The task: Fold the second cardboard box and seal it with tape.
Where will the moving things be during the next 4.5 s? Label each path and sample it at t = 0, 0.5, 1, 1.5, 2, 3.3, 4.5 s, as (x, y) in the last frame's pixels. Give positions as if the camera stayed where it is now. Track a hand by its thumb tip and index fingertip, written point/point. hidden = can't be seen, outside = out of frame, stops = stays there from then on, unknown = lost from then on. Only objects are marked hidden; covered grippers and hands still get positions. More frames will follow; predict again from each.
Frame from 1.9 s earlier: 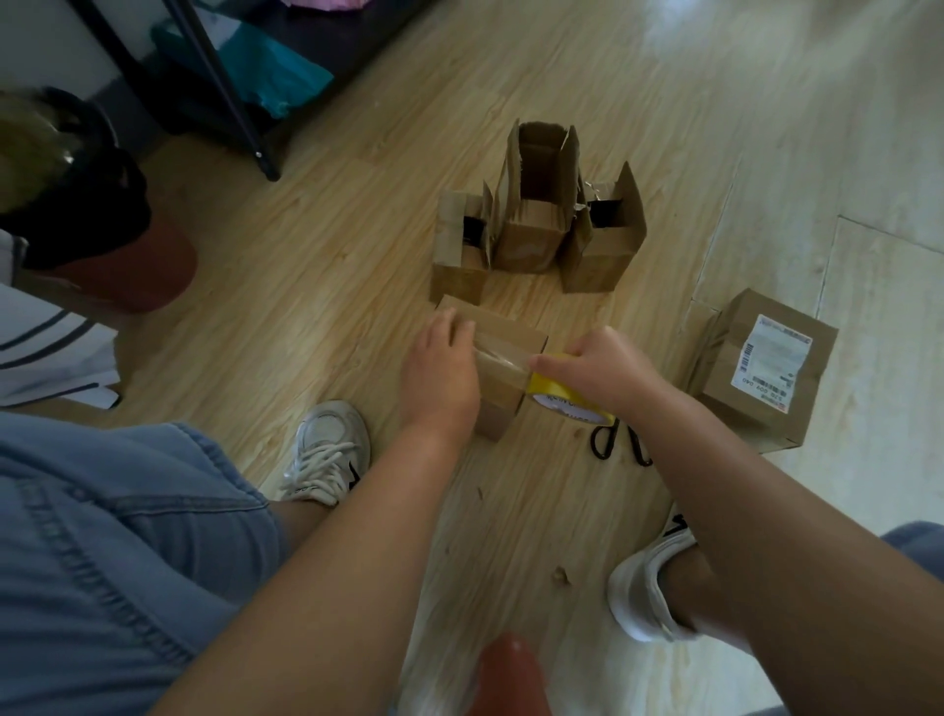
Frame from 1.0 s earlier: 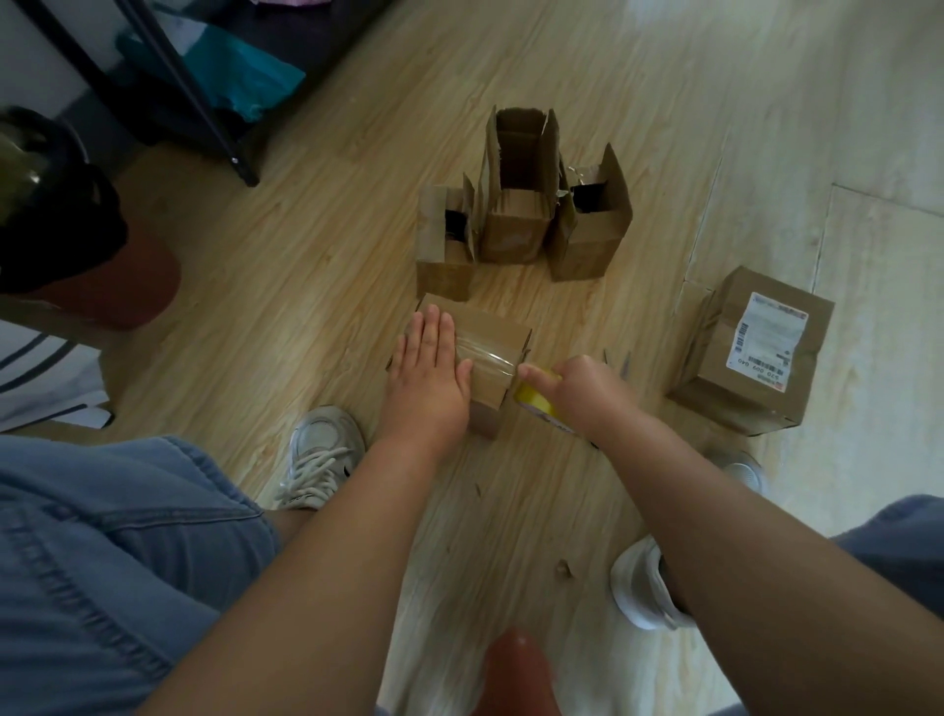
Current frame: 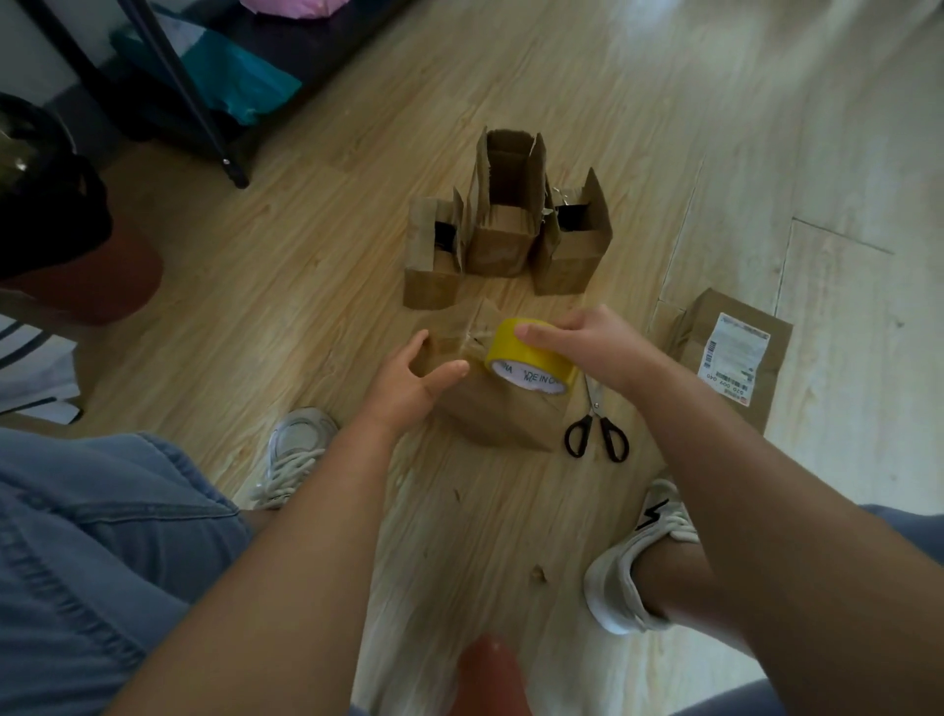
plain closed cardboard box: (484, 381) (475, 382) (477, 377) (443, 371) (444, 371) (457, 361) (449, 353)
yellow tape roll: (531, 356) (513, 364) (529, 390) (466, 347) (451, 339) (536, 406) (523, 415)
left hand: (470, 363)/(426, 330) (471, 372)/(424, 320) (461, 368)/(418, 322) (405, 346)/(372, 321) (417, 356)/(393, 311) (411, 351)/(398, 313) (457, 364)/(451, 320)
right hand: (516, 322)/(534, 351) (491, 327)/(521, 364) (502, 354)/(555, 391) (443, 321)/(477, 355) (419, 314)/(459, 341) (502, 366)/(552, 396) (501, 372)/(547, 402)

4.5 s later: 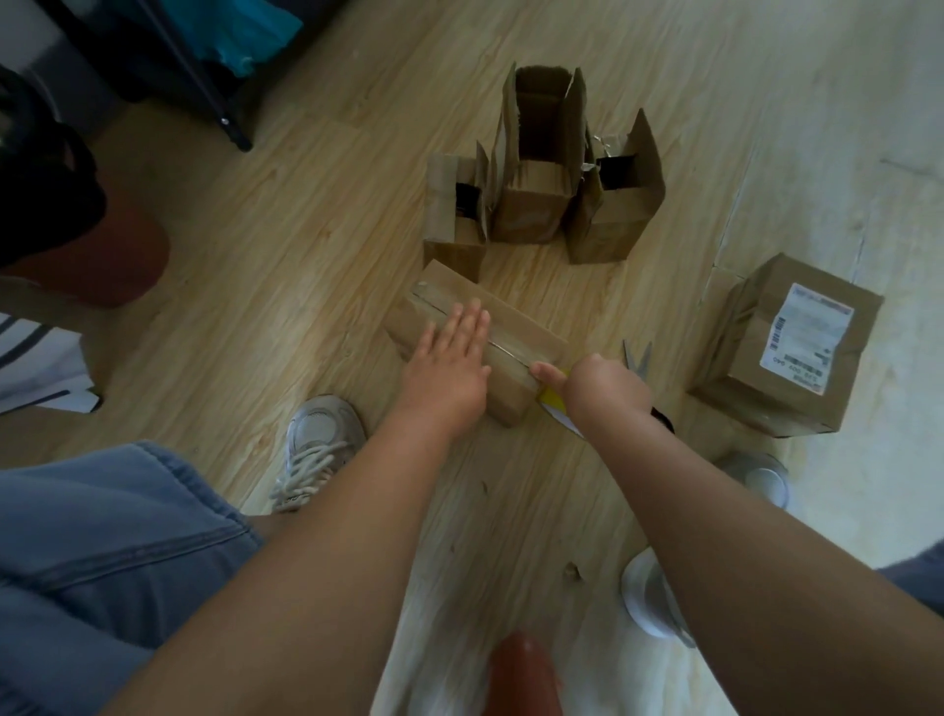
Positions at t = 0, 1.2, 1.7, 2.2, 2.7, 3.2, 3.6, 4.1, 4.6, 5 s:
plain closed cardboard box: (475, 340) (471, 336) (463, 331) (529, 355) (540, 400) (525, 385) (524, 385) (510, 381) (518, 380) (528, 381)
yellow tape roll: (559, 409) (562, 405) (574, 400) (615, 352) (585, 353) (602, 358) (610, 367) (625, 373) (620, 385) (616, 384)
left hand: (484, 353)/(477, 302) (506, 394)/(528, 334) (501, 401)/(553, 307) (527, 401)/(529, 267) (545, 435)/(512, 283) (506, 429)/(487, 299) (484, 432)/(472, 299) (463, 434)/(449, 307) (466, 433)/(453, 303) (555, 426)/(518, 316)
right hand: (533, 360)/(587, 396) (545, 367)/(567, 389) (543, 385)/(567, 401) (591, 295)/(600, 335) (574, 284)/(566, 315) (567, 309)/(597, 329) (560, 313)/(633, 356) (559, 338)/(635, 352) (572, 356)/(628, 365) (572, 355)/(619, 369)

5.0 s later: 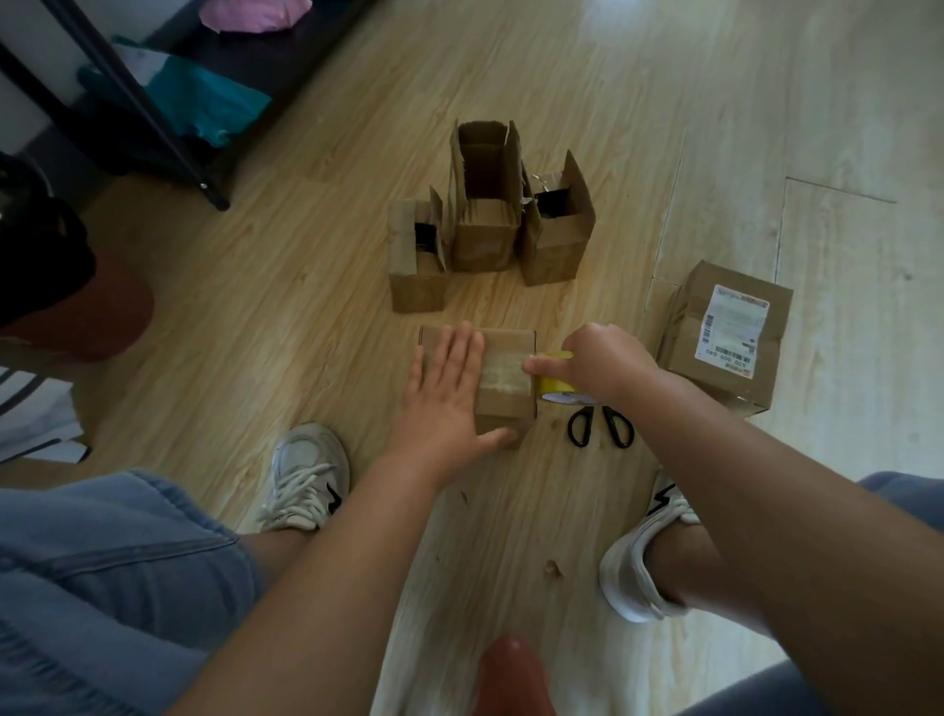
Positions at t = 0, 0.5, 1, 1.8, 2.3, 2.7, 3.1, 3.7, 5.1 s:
plain closed cardboard box: (484, 384) (480, 381) (450, 377) (430, 383) (424, 384) (423, 384) (421, 385) (423, 385) (438, 397)
yellow tape roll: (562, 381) (572, 378) (532, 349) (512, 355) (523, 356) stops
black-handled scissors: (599, 418) (599, 418) (599, 418) (599, 418) (599, 418) (595, 393) (596, 394) (583, 378) (519, 399)
left hand: (512, 422)/(470, 328) (510, 412)/(502, 345) (497, 396)/(460, 335) (473, 347)/(457, 317) (473, 349)/(455, 309) (476, 349)/(456, 318) (474, 349)/(453, 319) (474, 348)/(455, 319) (470, 359)/(443, 318)
right hand: (521, 359)/(567, 369) (547, 367)/(553, 371) (514, 351)/(536, 324) (502, 345)/(509, 333) (544, 326)/(552, 313) (599, 416)/(613, 419) (580, 427)/(614, 420) (565, 414)/(573, 417) (492, 414)/(524, 441)

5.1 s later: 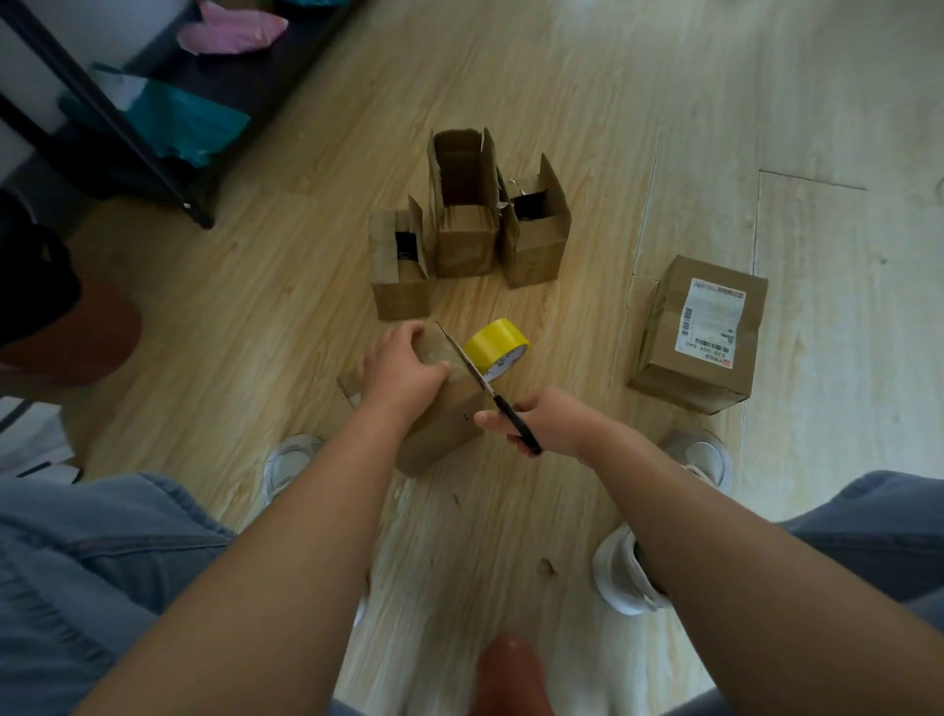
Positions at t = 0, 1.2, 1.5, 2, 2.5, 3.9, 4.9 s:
plain closed cardboard box: (425, 402) (430, 422) (430, 422) (430, 422) (430, 422) (395, 400) (420, 408)
yellow tape roll: (497, 348) (483, 325) (485, 329) (491, 325) (524, 340) (580, 373) (589, 408)
black-handled scissors: (497, 399) (511, 417) (575, 404) (584, 418) (579, 435) stops
left hand: (451, 362)/(424, 324) (481, 326)/(474, 320) (482, 328)/(479, 321) (487, 321)/(487, 311) (519, 341)/(525, 328) (488, 346)/(505, 317) (382, 371)/(368, 376)
right hand: (474, 415)/(508, 440) (483, 425)/(523, 457) (566, 414)/(593, 438) (589, 410)/(598, 414) (532, 364)/(533, 342) (584, 393)/(599, 380) (448, 374)/(444, 343)

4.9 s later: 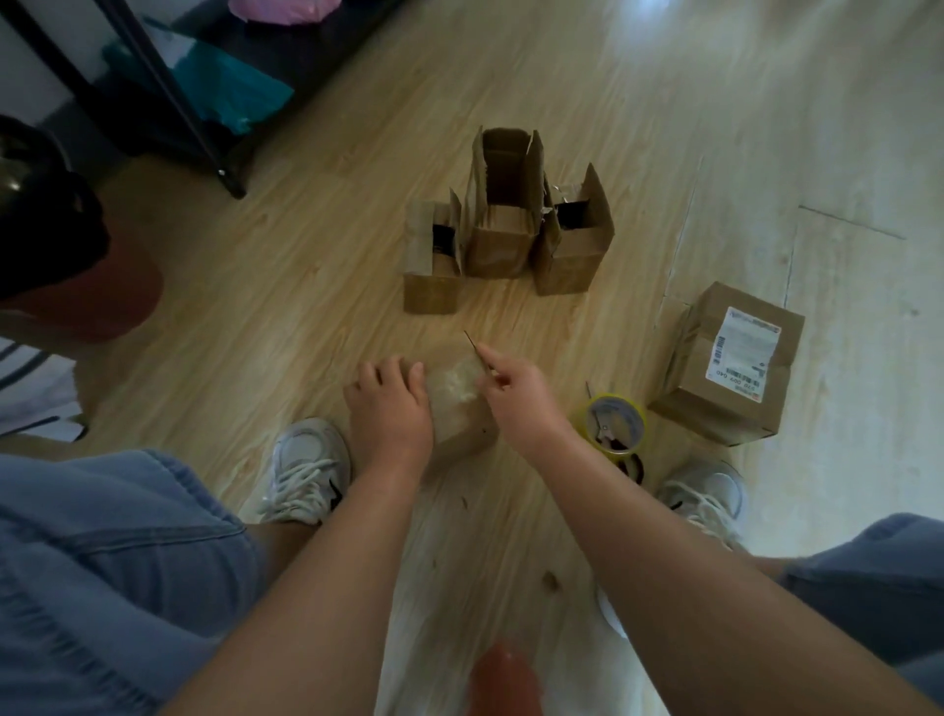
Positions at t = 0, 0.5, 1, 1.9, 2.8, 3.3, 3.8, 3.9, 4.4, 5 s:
plain closed cardboard box: (443, 406) (449, 402) (520, 351) (519, 322) (459, 412) stops
yellow tape roll: (612, 425) (612, 425) (612, 425) (612, 425) (612, 425) (607, 423) (607, 419) (597, 414) (544, 381) (526, 396)
left hand: (413, 365)/(396, 367) (418, 358)/(395, 353) (506, 359)/(445, 288) (471, 294)/(436, 257) (442, 430)/(427, 431) (475, 409)/(478, 375) (494, 422)/(507, 408) (499, 415)/(510, 399) (493, 371)/(475, 361) (477, 365)/(477, 368)
right hand: (479, 375)/(477, 343) (480, 372)/(486, 397) (580, 274)/(574, 302) (561, 353)/(569, 317) (515, 430)/(526, 391) (617, 439)/(616, 442) (629, 452)/(613, 435) (627, 432)/(614, 416) (568, 373)/(563, 384) (552, 377)/(552, 385)

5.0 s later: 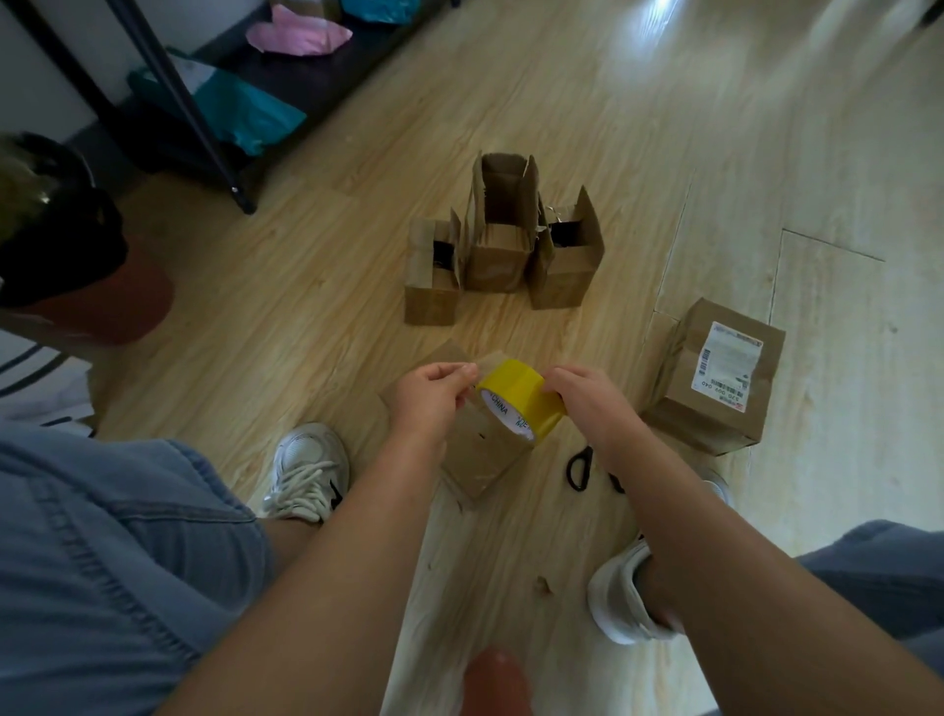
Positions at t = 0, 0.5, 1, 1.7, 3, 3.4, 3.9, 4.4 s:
yellow tape roll: (519, 400) (516, 423) (534, 420) (532, 435) (527, 431) (525, 432) (527, 435) (544, 443)
left hand: (473, 371)/(473, 373) (454, 364)/(457, 370) (452, 350)/(443, 352) (426, 334)/(417, 342) (425, 341)/(419, 350) (427, 347)/(404, 352) (432, 350)/(442, 337) (439, 378)/(442, 347)
right hand: (543, 382)/(543, 389) (503, 378)/(521, 411) (520, 378)/(520, 393) (520, 408)/(528, 429) (522, 397)/(547, 427) (524, 400)/(547, 428) (525, 402)/(548, 430) (511, 399)/(540, 447)

